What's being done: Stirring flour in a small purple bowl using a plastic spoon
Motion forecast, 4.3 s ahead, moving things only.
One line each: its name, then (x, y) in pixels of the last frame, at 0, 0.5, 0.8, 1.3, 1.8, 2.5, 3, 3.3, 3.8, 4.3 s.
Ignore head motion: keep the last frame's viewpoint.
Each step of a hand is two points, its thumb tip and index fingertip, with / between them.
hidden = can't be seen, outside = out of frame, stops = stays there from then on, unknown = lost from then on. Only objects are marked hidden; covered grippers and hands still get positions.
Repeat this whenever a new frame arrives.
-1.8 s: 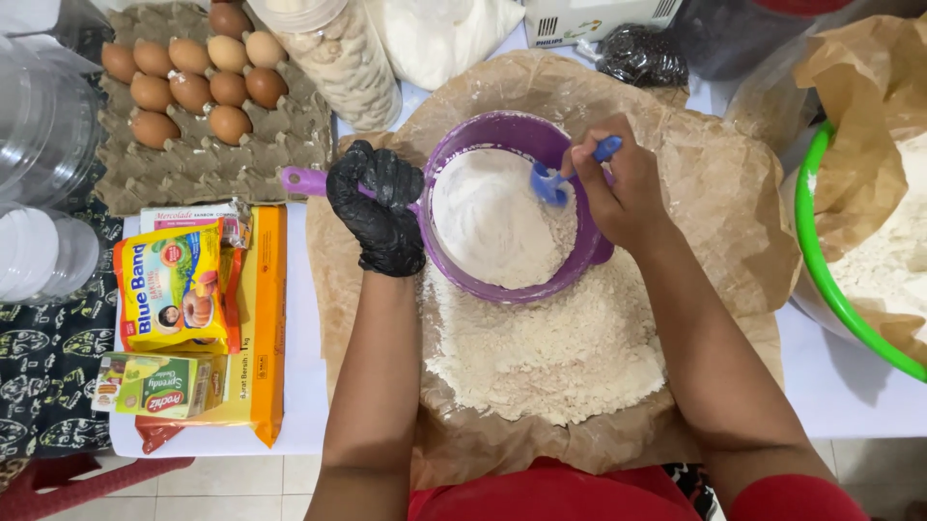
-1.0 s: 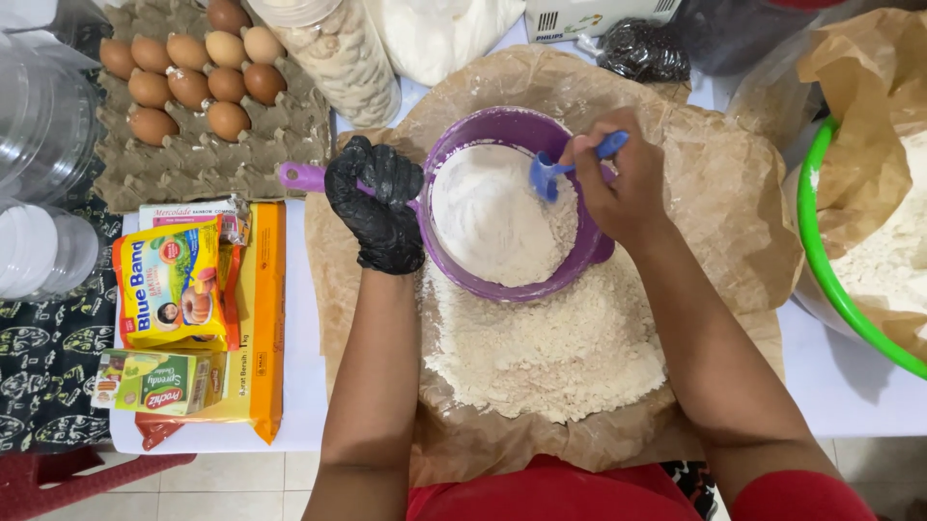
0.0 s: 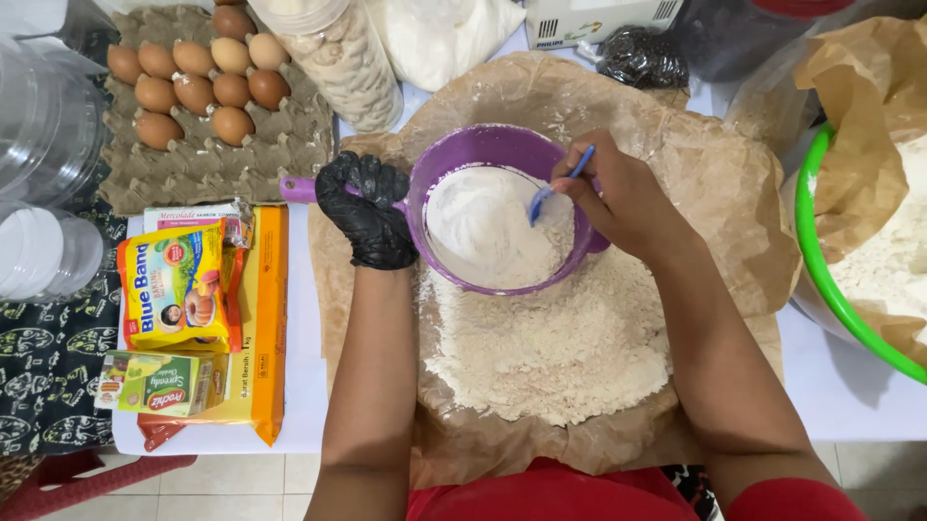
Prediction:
blue plastic spoon: (561, 184) (553, 219) (531, 207) (528, 174) (530, 167) (543, 165) (543, 195) (550, 195) (547, 170) (524, 246)
right hand: (555, 180)/(572, 163) (543, 183)/(561, 180) (542, 159)/(557, 166) (544, 174)/(532, 177) (555, 143)/(536, 156) (561, 146)/(549, 157) (556, 161)/(551, 179) (563, 161)/(556, 179) (553, 172)/(550, 172) (515, 232)/(528, 242)

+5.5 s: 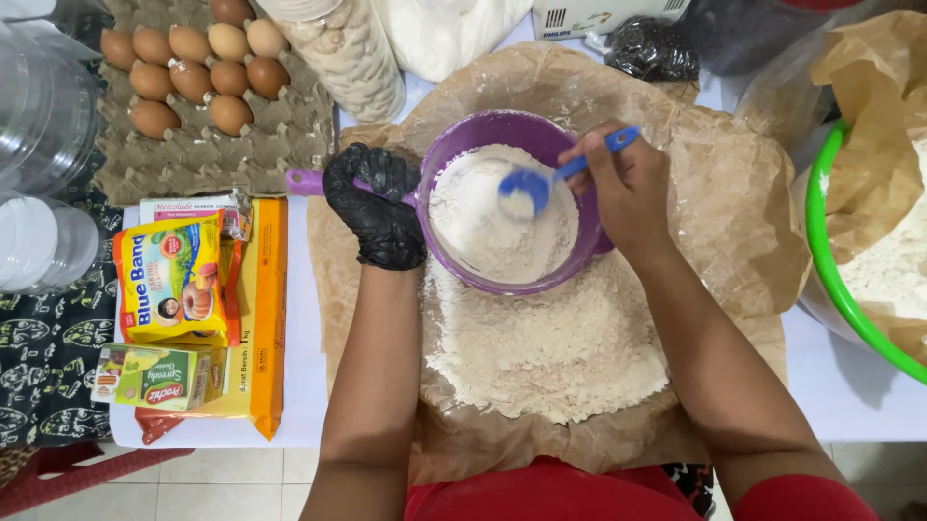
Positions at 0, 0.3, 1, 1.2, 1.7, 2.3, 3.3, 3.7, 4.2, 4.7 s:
blue plastic spoon: (565, 169) (536, 197) (544, 201) (536, 177) (568, 180) (572, 186) (509, 234) (537, 194) (562, 158) (541, 201)
right hand: (594, 131)/(576, 155) (552, 161)/(539, 182) (554, 173)/(545, 192) (547, 168)/(536, 182) (593, 147)/(576, 170) (581, 152)/(571, 167) (530, 218)/(518, 237) (552, 188)/(543, 193) (591, 128)/(570, 150) (555, 160)/(544, 184)

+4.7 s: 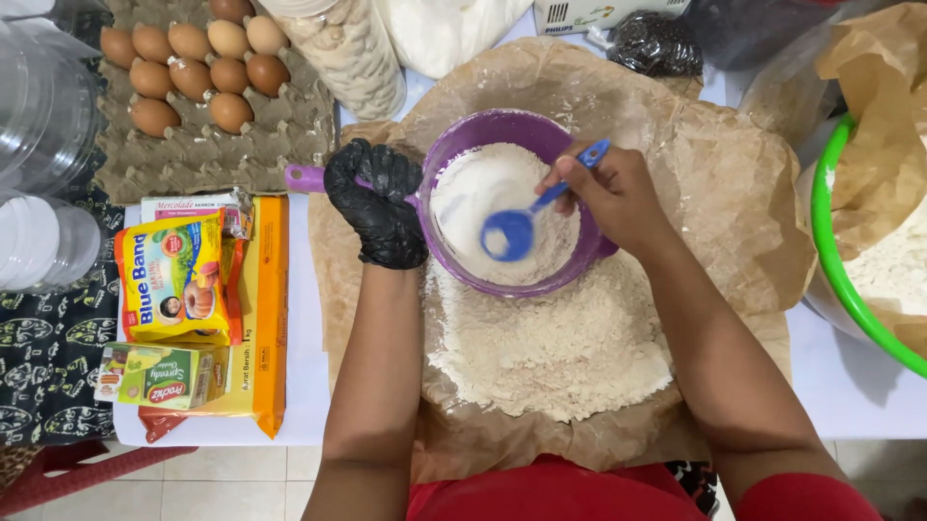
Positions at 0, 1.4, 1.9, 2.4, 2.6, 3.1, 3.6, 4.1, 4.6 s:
blue plastic spoon: (545, 200) (575, 167) (552, 167) (564, 207) (550, 242) (515, 212) (537, 179) (551, 165) (531, 199)
right hand: (558, 158)/(547, 183) (588, 153)/(576, 166) (558, 179)/(561, 180) (564, 216)/(561, 219) (545, 243)/(542, 246) (528, 172)/(511, 193) (549, 185)/(537, 189) (584, 136)/(559, 159) (552, 156)/(537, 186)

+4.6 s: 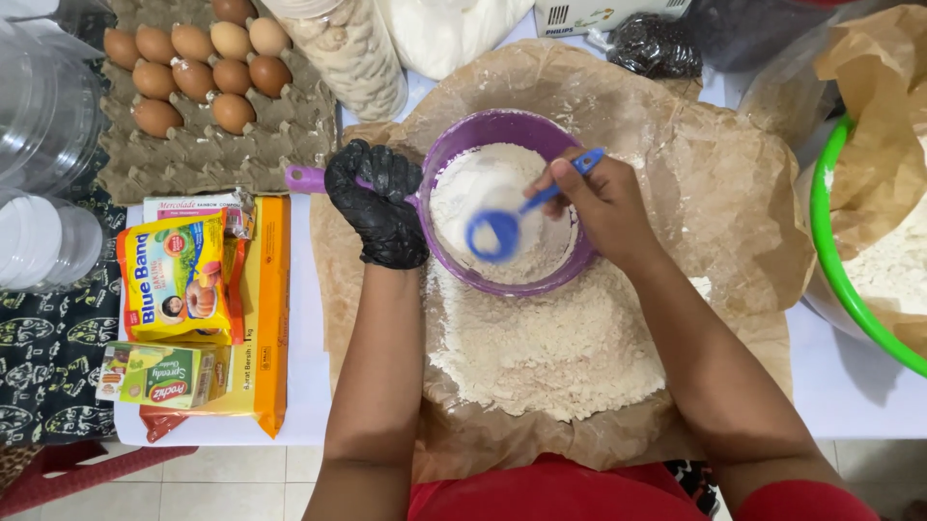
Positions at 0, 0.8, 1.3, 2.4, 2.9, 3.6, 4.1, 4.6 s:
purple plastic sieve with handle: (508, 204) (509, 205) (510, 205) (509, 206) (509, 206) (509, 198) (509, 187) (476, 132)
blue plastic spoon: (535, 201) (557, 195) (551, 174) (553, 183) (528, 195) (580, 170) (653, 151) (611, 168)
left hand: (342, 148)/(364, 183) (351, 153)/(366, 187) (352, 152)/(367, 185) (351, 153)/(366, 184) (351, 154)/(366, 186) (342, 154)/(356, 185) (330, 157)/(346, 191) (333, 195)/(348, 222)
right hand: (556, 159)/(540, 188) (570, 158)/(558, 177) (558, 161)/(546, 175) (564, 169)/(551, 184) (542, 192)/(529, 208) (617, 166)/(588, 175) (814, 211)/(682, 187) (592, 163)/(577, 161)

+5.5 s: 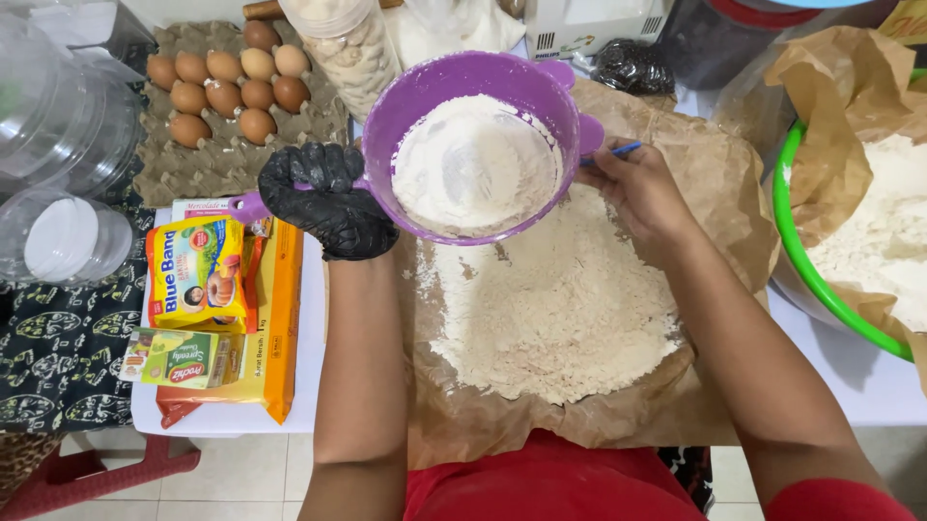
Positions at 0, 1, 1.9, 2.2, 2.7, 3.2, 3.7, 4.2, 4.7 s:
purple plastic sieve with handle: (472, 148) (511, 194) (510, 203) (510, 202) (510, 203) (510, 203) (509, 206) (510, 205) (502, 202)
blue plastic spoon: (594, 159) (575, 134) (515, 144) (556, 138) (563, 154) (558, 199) (512, 236) (489, 188) (533, 167)
left hand: (329, 185)/(343, 216) (369, 149)/(374, 179) (369, 149)/(377, 187) (373, 148)/(378, 184) (375, 151)/(378, 183) (368, 150)/(380, 187) (361, 159)/(379, 193) stops
right hand: (595, 150)/(592, 154) (606, 112)/(601, 120) (529, 131)/(522, 146) (565, 108)/(557, 127) (570, 120)/(560, 131) (561, 215)/(553, 212) (508, 225)/(501, 223) (506, 165)/(494, 187) (548, 170)/(540, 182)

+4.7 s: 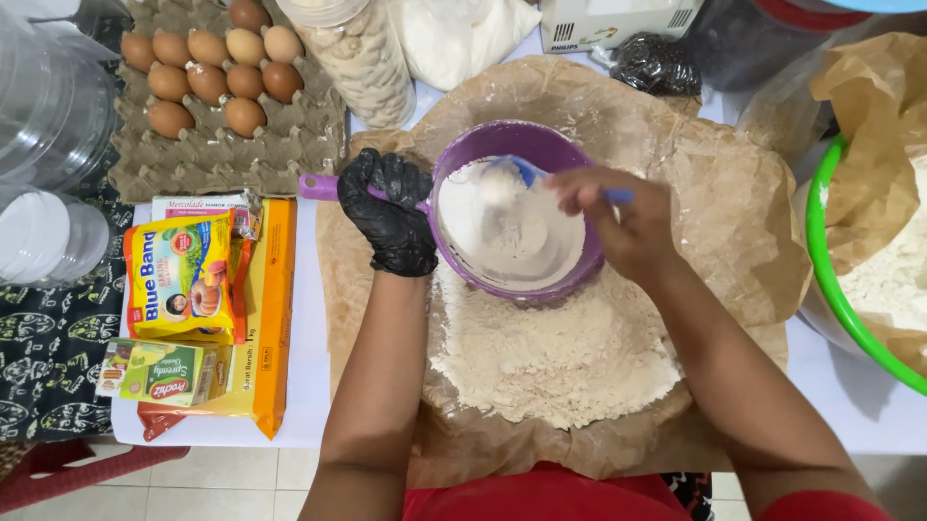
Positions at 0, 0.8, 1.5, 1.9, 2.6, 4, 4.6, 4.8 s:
blue plastic spoon: (558, 182) (553, 165) (553, 178) (545, 194) (560, 201) (543, 196) (557, 173) (552, 207)
right hand: (575, 188)/(564, 198) (586, 147)/(565, 167) (578, 159)/(564, 184) (573, 176)/(561, 197) (582, 182)/(568, 201) (568, 190)/(553, 211) (593, 151)/(571, 169) (578, 163)/(563, 188)

